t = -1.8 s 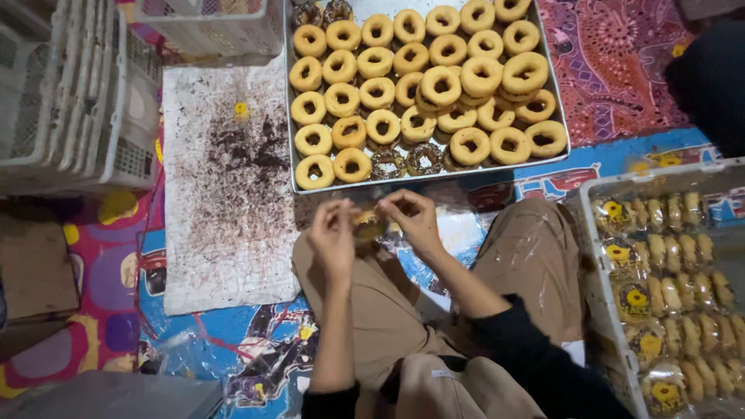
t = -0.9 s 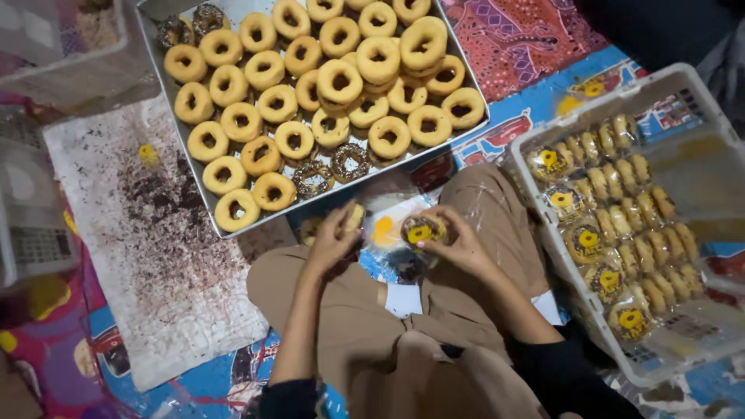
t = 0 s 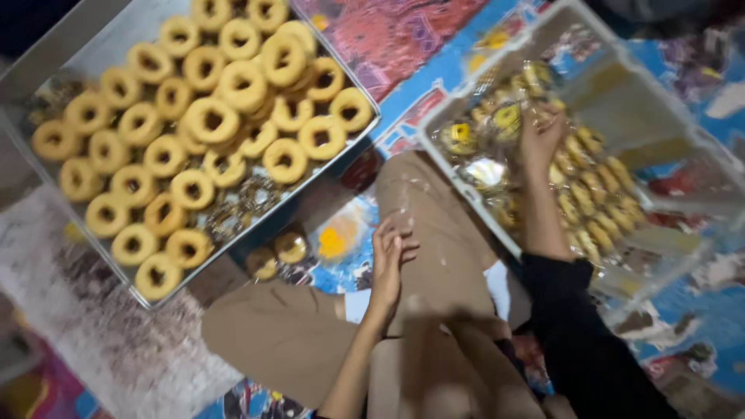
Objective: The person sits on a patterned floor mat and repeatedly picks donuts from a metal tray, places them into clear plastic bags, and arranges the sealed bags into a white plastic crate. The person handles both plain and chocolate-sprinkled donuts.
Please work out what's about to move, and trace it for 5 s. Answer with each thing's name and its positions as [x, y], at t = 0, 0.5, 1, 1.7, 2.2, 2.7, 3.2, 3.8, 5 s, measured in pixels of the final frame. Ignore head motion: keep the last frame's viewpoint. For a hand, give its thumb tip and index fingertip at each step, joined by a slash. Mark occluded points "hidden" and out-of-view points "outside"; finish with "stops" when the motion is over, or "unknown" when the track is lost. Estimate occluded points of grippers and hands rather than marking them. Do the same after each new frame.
bagged chocolate-sprinkled donut: [508, 118] [464, 103] stops
bagged donut with yellow logo: [291, 246] [291, 246] [296, 249] [517, 139] [476, 152] stops
bagged donut: [262, 264] [255, 260] [277, 245] hidden hidden hidden hidden hidden hidden
chocolate-sprinkled donut: [285, 161] [285, 161] [285, 161] [285, 161] [285, 161] [285, 161] [267, 154] [255, 271] [194, 337]
clear plastic bag with yellow logo: hidden hidden hidden hidden hidden [271, 238] [229, 279] [218, 294] [155, 370]
left hand: [397, 240]/[391, 221] [266, 273]/[264, 250] [303, 253]/[290, 235] [392, 239]/[407, 225] [274, 309]/[282, 293] [290, 235]/[283, 223] [213, 273]/[223, 262] [226, 267]/[236, 241] [211, 349]/[197, 342]

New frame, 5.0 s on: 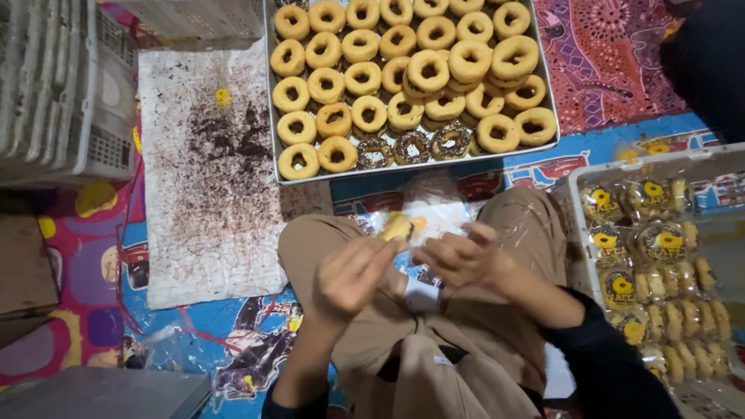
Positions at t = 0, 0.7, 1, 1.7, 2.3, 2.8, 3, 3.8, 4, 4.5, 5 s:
chocolate-sprinkled donut: [396, 229] [356, 263] [362, 204] [348, 197] [348, 197] [348, 197] [348, 197] [348, 197] [348, 197] [348, 197] hidden
chocolate-sprinkled donut: [497, 133] [497, 133] [497, 133] [497, 133] [492, 129] [410, 206] [369, 196] [431, 224] [402, 257] [345, 232] [354, 198]
clear plastic bag with yellow logo: [396, 229] [356, 262] [361, 204] [348, 197] [348, 197] [348, 197] [348, 197] [348, 197] [348, 197] [348, 197] hidden
clear plastic bag with yellow logo: hidden hidden [422, 209] [461, 189] [354, 201] [408, 201] [360, 193] [438, 225] [407, 255] [345, 232] [354, 198]
left hand: [386, 248]/[389, 235] [341, 266]/[336, 275] [356, 206]/[353, 213] [467, 231]/[464, 211] [327, 196]/[343, 195] [366, 194]/[382, 179] [374, 194]/[377, 168] [428, 244]/[420, 233] [394, 256]/[396, 247] [333, 237]/[323, 246] [346, 199]/[342, 193]
right hand: [433, 225]/[433, 211] [382, 260]/[379, 268] [418, 209]/[424, 210] [450, 234]/[446, 203] [487, 148]/[493, 105] [419, 232]/[440, 182] [396, 226]/[424, 171] [436, 240]/[439, 230] [493, 197]/[494, 185] [370, 234]/[367, 249] [423, 219]/[431, 211]

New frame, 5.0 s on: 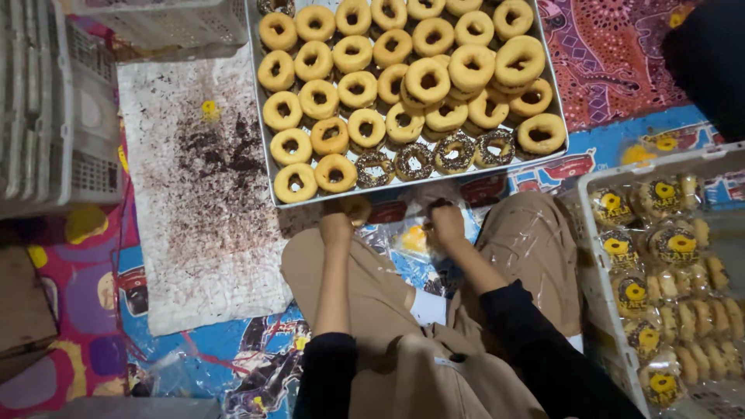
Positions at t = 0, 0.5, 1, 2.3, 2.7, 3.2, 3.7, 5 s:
chocolate-sprinkled donut: [354, 211] [356, 209] [356, 209] [356, 209] [356, 209] [356, 209] [356, 209] [529, 321]
chocolate-sprinkled donut: [541, 134] [541, 134] [541, 134] [390, 247] [448, 265] [365, 293] [336, 256] [563, 308]
clear plastic bag with yellow logo: [424, 221] [430, 207] [391, 216] [386, 237] [437, 250] [361, 273] [337, 255] hidden
left hand: [345, 207]/[341, 201] [429, 210]/[418, 203] [368, 199]/[378, 200] [387, 217]/[387, 199] [434, 272]/[426, 263] [340, 230]/[347, 228] [325, 264]/[323, 267] [524, 339]/[507, 266]
right hand: [426, 224]/[433, 215] [433, 227]/[433, 224] [483, 162]/[492, 144] [423, 247]/[405, 207] [446, 280]/[440, 267] [424, 245]/[416, 201] [357, 260]/[361, 260] [509, 342]/[542, 293]

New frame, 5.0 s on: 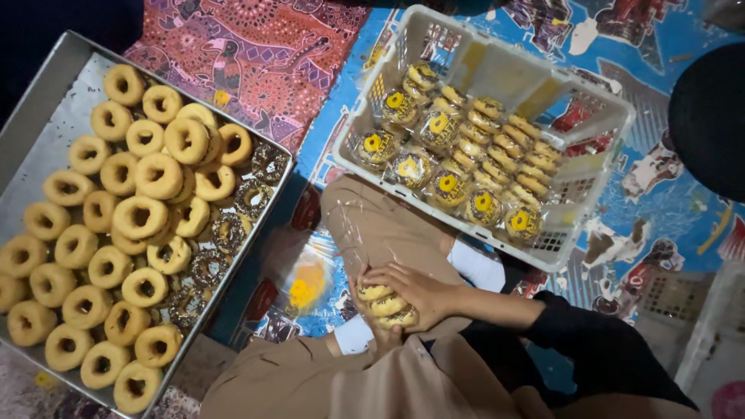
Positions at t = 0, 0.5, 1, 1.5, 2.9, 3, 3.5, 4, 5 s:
chocolate-sprinkled donut: [396, 318] [412, 276] [441, 224] hidden hidden hidden hidden hidden hidden
chocolate-sprinkled donut: [387, 305] [411, 267] [449, 221] [483, 157] [502, 175] [497, 170] stops
chocolate-sprinkled donut: [375, 290] [402, 266] [446, 228] [473, 161] [458, 151] stops
left hand: [395, 322]/[347, 275] [382, 249]/[397, 241] [426, 223]/[417, 207] [309, 241]/[327, 221] [257, 289]/[283, 268] [256, 288]/[282, 267] [249, 294]/[274, 273] [250, 297]/[276, 276] [251, 348]/[256, 338]
right hand: [394, 331]/[369, 282] [438, 282]/[411, 282] [434, 250]/[440, 202] [474, 165]/[481, 140] [493, 190]/[517, 154] [481, 176]/[500, 141] [522, 155]/[528, 140] [541, 147]/[530, 136] [324, 250]/[314, 246]

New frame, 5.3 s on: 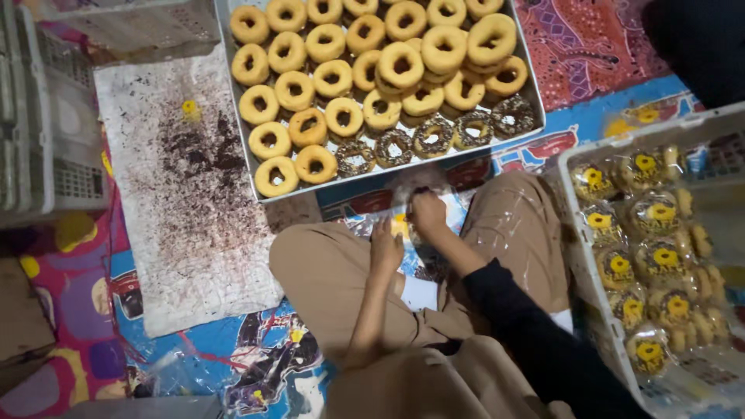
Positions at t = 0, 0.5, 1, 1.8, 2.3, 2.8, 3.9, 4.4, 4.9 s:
chocolate-sprinkled donut: [400, 65] [400, 65] [400, 65] [357, 111] [330, 234] [365, 257] [316, 260] [354, 221] [354, 208]
clear plastic bag with yellow logo: [407, 219] [411, 217] [421, 209] [301, 208] [305, 229] [364, 264] [315, 259] [353, 221] [354, 208]
left hand: [402, 233]/[391, 215] [410, 237]/[388, 214] [423, 204]/[426, 193] [274, 208]/[287, 190] [315, 211]/[308, 177] [351, 233]/[355, 202] [290, 252]/[293, 248] [344, 227]/[337, 229] [411, 234]/[406, 224]
right hand: [407, 218]/[414, 210] [417, 206]/[419, 204] [444, 221]/[428, 206] [359, 141]/[365, 75] [367, 228]/[353, 177] [389, 259]/[369, 226] [338, 243]/[337, 240] [425, 215]/[425, 208] [428, 220]/[422, 209]

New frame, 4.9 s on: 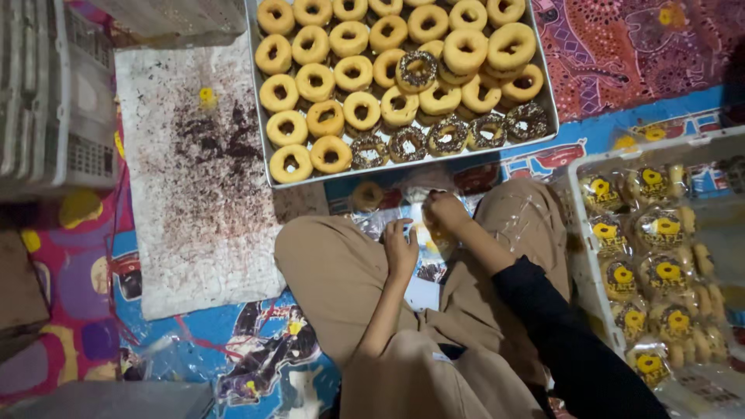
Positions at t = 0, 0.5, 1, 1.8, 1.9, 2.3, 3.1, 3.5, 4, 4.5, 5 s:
golden ring donut: [464, 51] [464, 51] [464, 51] [464, 51] [464, 51] [464, 51] [464, 51] [464, 51] [464, 51] [464, 51] [456, 34]
clear plastic bag with yellow logo: [424, 227] [419, 222] [433, 212] [414, 218] [414, 217] [428, 221] [445, 223] [438, 212] [426, 184] [388, 172] [332, 187]
left hand: [414, 228]/[410, 218] [416, 234]/[412, 217] [426, 217]/[422, 209] [406, 201]/[416, 202] [405, 199]/[415, 201] [419, 207]/[419, 203] [415, 196]/[410, 211] [422, 204]/[429, 208] [452, 231]/[453, 217] [338, 197]/[352, 165] [308, 187]/[324, 170]
right hand: [431, 218]/[427, 206] [410, 223]/[426, 203] [436, 186]/[440, 187] [416, 223]/[412, 204] [419, 221]/[421, 200] [435, 218]/[442, 211] [469, 195]/[470, 196] [452, 212]/[457, 202] [429, 232]/[422, 212] [376, 219]/[376, 179] [450, 40]/[461, 9]

